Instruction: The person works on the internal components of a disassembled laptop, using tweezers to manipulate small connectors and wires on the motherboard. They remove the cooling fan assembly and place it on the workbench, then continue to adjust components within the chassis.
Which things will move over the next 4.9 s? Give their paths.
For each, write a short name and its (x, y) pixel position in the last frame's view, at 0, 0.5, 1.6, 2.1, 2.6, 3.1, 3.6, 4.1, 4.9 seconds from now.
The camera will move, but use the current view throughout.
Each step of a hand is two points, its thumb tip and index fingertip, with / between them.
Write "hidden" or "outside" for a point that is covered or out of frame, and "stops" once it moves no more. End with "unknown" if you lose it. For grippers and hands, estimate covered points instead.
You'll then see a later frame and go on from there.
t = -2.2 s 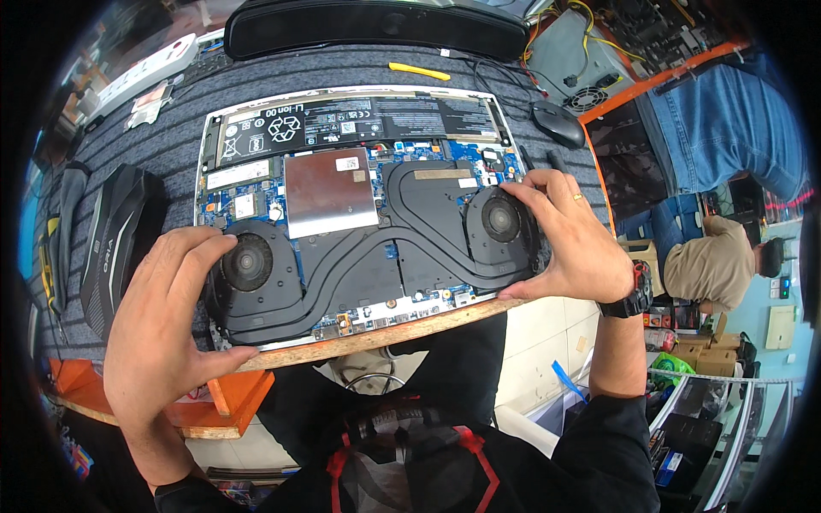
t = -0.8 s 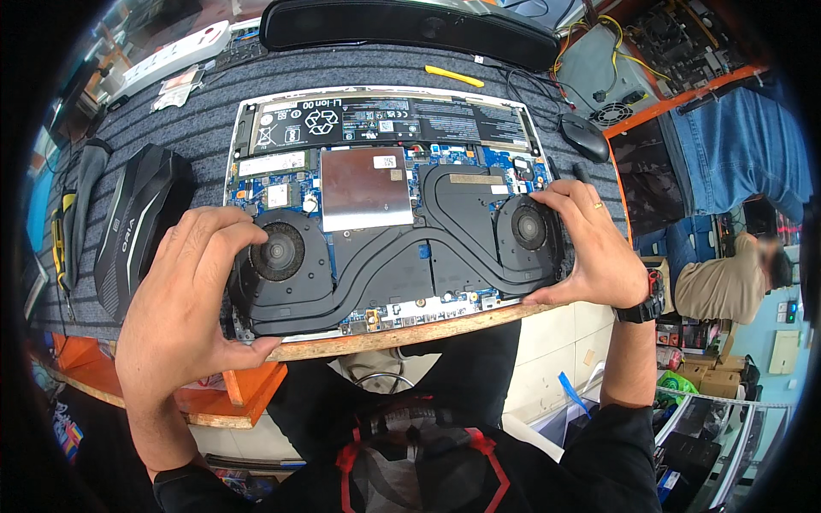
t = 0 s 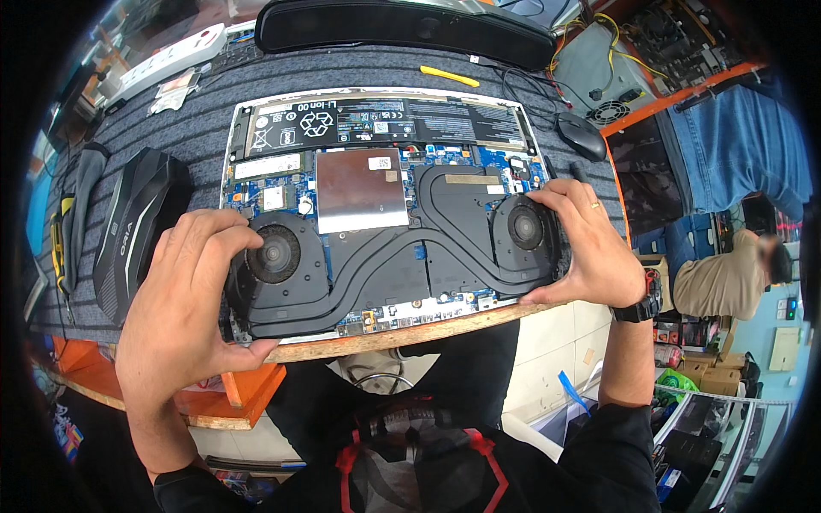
dual-fan heatsink assembly: (416, 251) (416, 251) (417, 252) (414, 252) (416, 252) (418, 247) (424, 245) (427, 238) (406, 197)
right hand: (529, 296)/(540, 192) (530, 297)/(540, 194) (530, 296)/(542, 193) (529, 298)/(541, 194) (530, 298)/(541, 193) (535, 295)/(546, 190) (547, 297)/(554, 187) (562, 288)/(551, 185) (599, 260)/(558, 175)

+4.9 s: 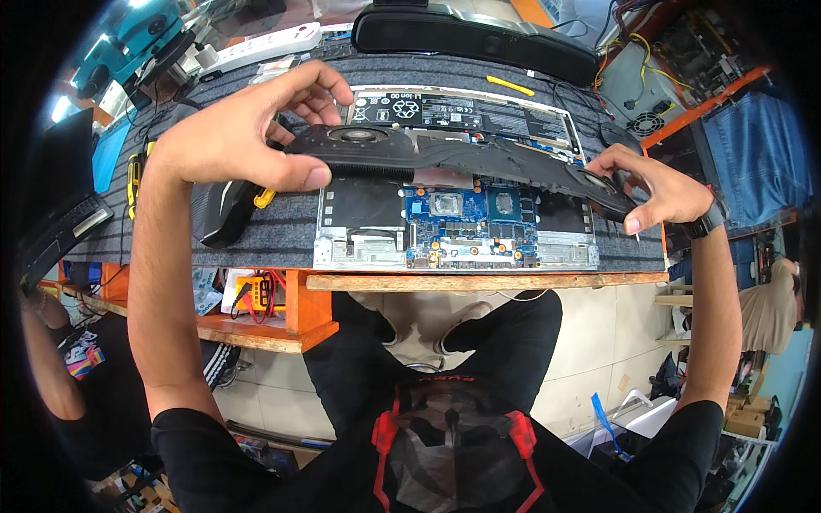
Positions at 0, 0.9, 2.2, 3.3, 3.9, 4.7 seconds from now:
dual-fan heatsink assembly: (472, 160) (505, 108) (577, 235) (492, 307) (476, 342) (437, 348)
left hand: (310, 184)/(343, 101) (324, 1)/(334, 26) unknown
right hand: (624, 232)/(595, 169) (651, 224)/(592, 182) (633, 320)/(529, 321) (619, 295)/(550, 306) (653, 325)/(573, 330) (608, 308)/(536, 306)

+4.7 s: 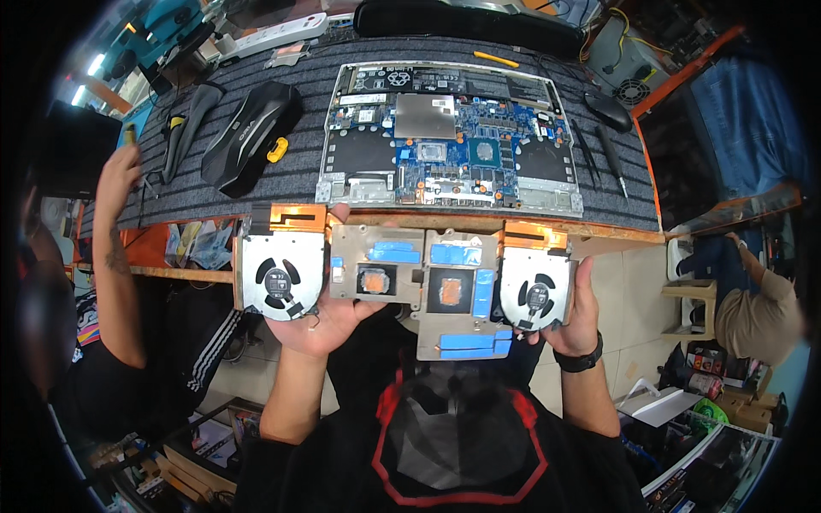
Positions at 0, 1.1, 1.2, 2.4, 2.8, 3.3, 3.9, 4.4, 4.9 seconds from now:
dual-fan heatsink assembly: (421, 280) (239, 252) (229, 260) (346, 284) (363, 288) (377, 297) (398, 313) (408, 308) (408, 306)
left hand: (253, 248)/(343, 206) (200, 295)/(221, 245) (198, 297)/(216, 248) (250, 258)/(335, 215) (268, 254)/(359, 219) (282, 258)/(378, 230) (305, 266)/(399, 249) (314, 261)/(417, 251) (322, 259)/(423, 248)
right hand: (595, 256)/(523, 254) (493, 424)/(444, 448) (481, 439)/(430, 470) (552, 247)/(517, 233) (547, 256)/(514, 247) (513, 348)/(537, 227) (506, 351)/(515, 251) (502, 343)/(515, 241) (495, 346)/(506, 240)

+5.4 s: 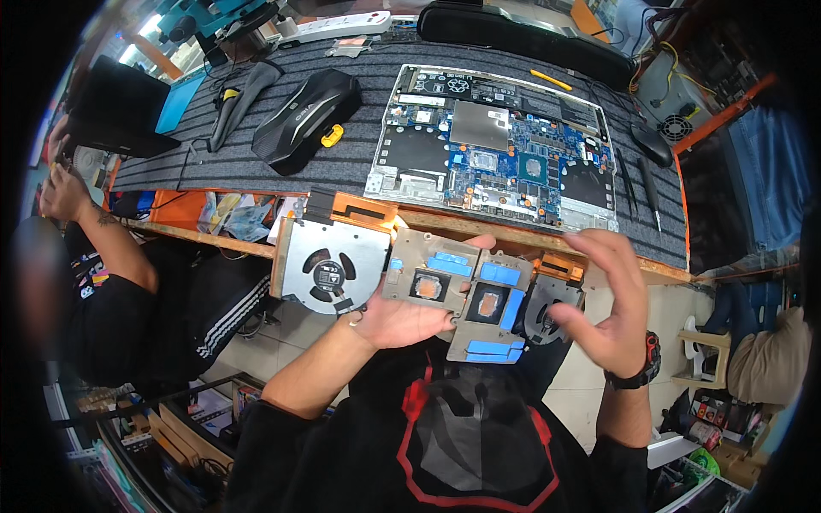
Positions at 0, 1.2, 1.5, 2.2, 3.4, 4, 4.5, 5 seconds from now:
dual-fan heatsink assembly: (464, 294) (564, 279) (615, 279) (619, 283) (650, 253) (538, 232) (371, 213) (401, 241)
black VIVO device with yellow tab: (305, 119) (305, 119) (305, 119) (328, 112) (207, 157) (213, 399) (249, 488) (253, 499)
left hand: (394, 231)/(490, 241) (361, 201)/(415, 184) (331, 156)/(303, 92) (346, 126)/(328, 83) (223, 211)/(185, 148) (241, 406)/(196, 408) (267, 496)/(241, 492) (269, 504)/(247, 507)
right hand: (542, 319)/(570, 234) (571, 313)/(592, 229) (618, 318)/(646, 242) (622, 319)/(649, 251) (662, 306)/(678, 234) unknown

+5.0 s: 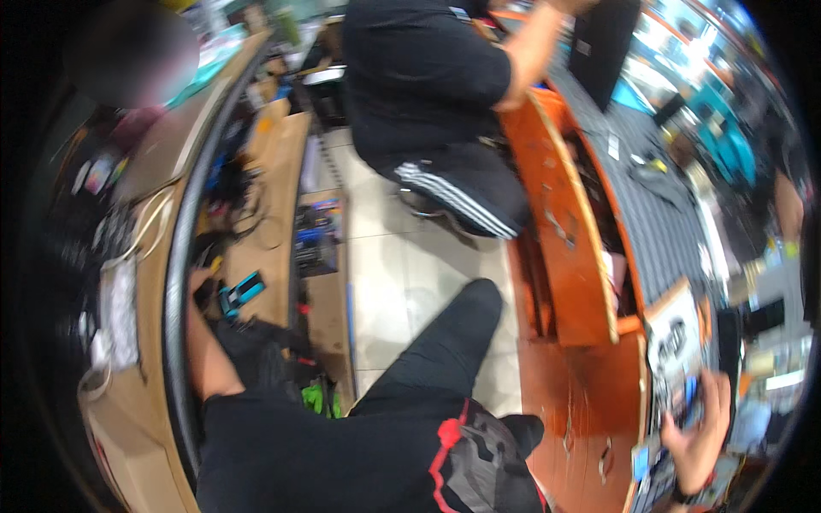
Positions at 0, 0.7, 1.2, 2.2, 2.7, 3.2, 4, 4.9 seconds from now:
dual-fan heatsink assembly: (680, 391) (709, 352) (736, 361) (649, 248) (648, 257) (655, 243) stops
black VIVO device with yellow tab: (209, 250) (199, 244) (223, 189) hidden hidden hidden hidden hidden
dark precision screwdriver: (674, 480) (674, 480) (674, 480) (674, 480) (674, 480) (674, 480) (674, 480) (701, 446)
left hand: (212, 272)/(195, 243) (201, 259)/(192, 251) (252, 213)/(238, 208) (570, 165)/(577, 183) (570, 181)/(575, 204) (607, 159)/(600, 181) (622, 213)/(630, 215) (641, 289)/(638, 291)
right hand: (673, 419)/(704, 371) (709, 357)/(730, 338) (740, 362)/(756, 344) (635, 257)/(636, 224) (640, 272)/(639, 236) (645, 252)/(649, 226) (727, 438)/(728, 432) (693, 453)/(699, 453)

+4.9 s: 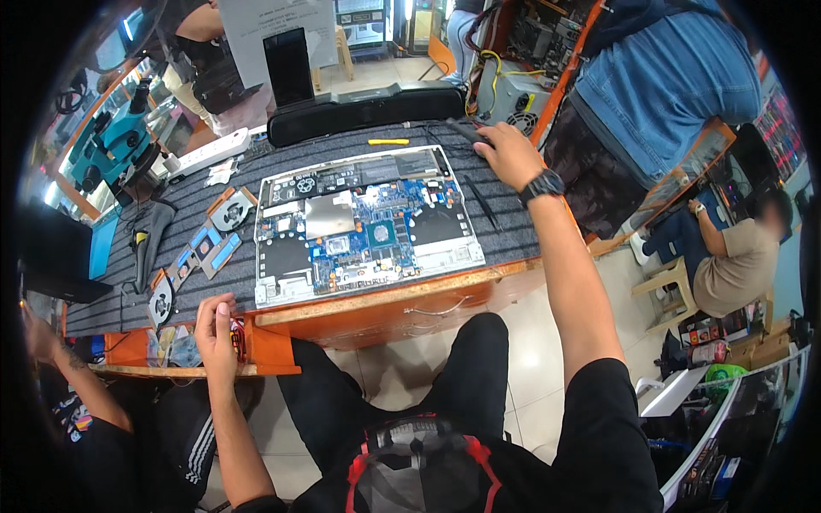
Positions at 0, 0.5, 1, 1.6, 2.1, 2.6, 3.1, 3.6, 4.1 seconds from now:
dark precision screwdriver: (470, 133) (379, 138) (301, 147) (293, 148) (292, 142) (295, 146) (295, 146) hidden hidden
yellow pry tool: (389, 141) (384, 144) (339, 149) (289, 157) stops
black tweezers: (482, 203) hidden hidden hidden hidden (483, 198) (445, 117) (194, 174) (192, 179)
left hand: (222, 305)/(231, 298) (215, 314)/(232, 309) (223, 322)/(239, 311) (224, 329)/(240, 314) (215, 324)/(239, 315) (207, 323)/(231, 314) (217, 319)/(240, 311) (228, 327)/(247, 317) (236, 333)/(244, 315)
right hand: (478, 146)/(481, 133) (393, 144)/(390, 131) (320, 150)/(314, 138) (311, 147)/(309, 135) (302, 148)/(304, 136) (500, 200)/(512, 194) (459, 140)/(471, 135) (208, 177)/(209, 169) (200, 177)/(202, 171)

